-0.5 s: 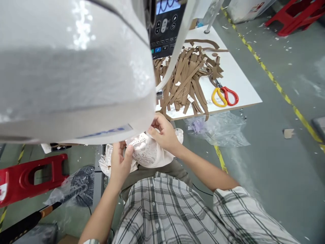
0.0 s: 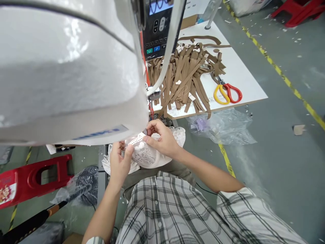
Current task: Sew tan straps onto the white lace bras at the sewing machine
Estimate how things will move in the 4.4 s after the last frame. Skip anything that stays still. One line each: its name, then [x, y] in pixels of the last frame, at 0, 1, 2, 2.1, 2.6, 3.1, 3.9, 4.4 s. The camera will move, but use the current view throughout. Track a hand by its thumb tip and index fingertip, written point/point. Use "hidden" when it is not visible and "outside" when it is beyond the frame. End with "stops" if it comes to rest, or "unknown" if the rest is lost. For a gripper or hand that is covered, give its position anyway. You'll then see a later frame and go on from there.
white lace bra: [146, 152] [156, 159] [164, 141] [161, 142] [165, 141] stops
white lace bra: [107, 163] [107, 163] [107, 163] [107, 163] [106, 176] [202, 222] [152, 193] [137, 228]
left hand: [131, 144]/[128, 140] [135, 155]/[133, 152] [137, 153]/[139, 144] [129, 159]/[128, 150] [113, 176]/[116, 183] [165, 157]/[164, 164] [144, 164]/[148, 158] [154, 201]/[161, 209]
right hand: [143, 138]/[147, 130] [150, 145]/[148, 138] [194, 136]/[195, 130] [181, 140]/[182, 130] [144, 163]/[149, 142] [199, 217]/[180, 189] [180, 186]/[185, 191] [181, 157]/[194, 159]

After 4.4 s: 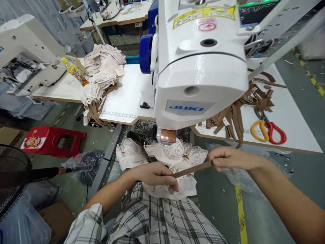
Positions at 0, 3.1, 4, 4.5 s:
white lace bra: [170, 186] [180, 143] stops
tan strap: [192, 169] hidden hidden [174, 133]
left hand: [177, 182]/[177, 194] [169, 135]/[171, 135] [163, 135]/[166, 134] [160, 135]/[163, 133]

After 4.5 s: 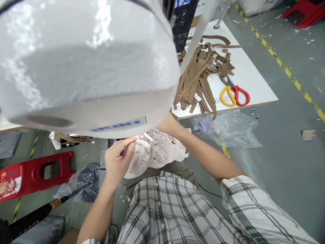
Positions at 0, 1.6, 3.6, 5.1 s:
white lace bra: [148, 152] [151, 149] [145, 159] [172, 179]
tan strap: [146, 136] hidden [157, 167] hidden
left hand: [131, 144]/[135, 139] [136, 139]/[138, 135] [137, 153]/[133, 154] [173, 162]/[169, 166]
right hand: [140, 117]/[143, 117] [146, 114]/[147, 115] [162, 171]/[156, 167] [173, 107]/[178, 110]

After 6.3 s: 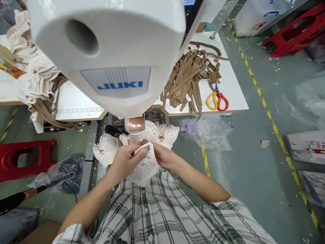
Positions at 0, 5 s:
white lace bra: [143, 166] [145, 138]
left hand: [147, 149]/[142, 159] [139, 136]/[138, 122]

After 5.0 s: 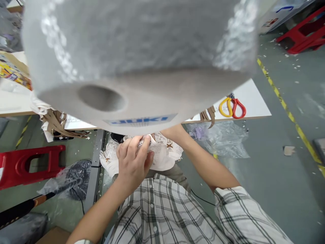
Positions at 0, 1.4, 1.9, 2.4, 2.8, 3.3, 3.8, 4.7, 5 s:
white lace bra: [157, 155] [155, 151] [150, 151] [147, 151] [147, 151] [175, 165] [168, 160] [194, 185] [172, 144]
tan strap: hidden hidden hidden hidden hidden hidden [160, 171] [155, 150] hidden
tan strap: hidden hidden hidden hidden hidden [169, 139] [174, 176] [222, 163] [231, 129]
left hand: [150, 151]/[149, 137] [145, 148]/[139, 136] [142, 142]/[137, 135] [143, 142]/[134, 135] [139, 143]/[134, 139] [159, 155]/[167, 155] [158, 184]/[152, 200] [154, 165]/[155, 158] [140, 152]/[143, 145]

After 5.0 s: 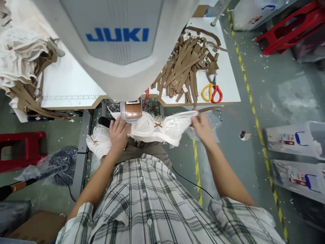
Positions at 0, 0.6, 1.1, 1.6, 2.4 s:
white lace bra: [157, 127] [150, 127] stops
white lace bra: [99, 142] [98, 146] [134, 159] [166, 145] [160, 147]
left hand: [127, 131]/[130, 125] [91, 147]/[89, 149] [132, 138]/[134, 140] [150, 127]/[148, 132] [147, 131]/[148, 130]
right hand: [186, 120]/[183, 118] [138, 135]/[144, 129] [139, 159]/[140, 153] [170, 66]/[175, 71] [170, 100]/[169, 107]

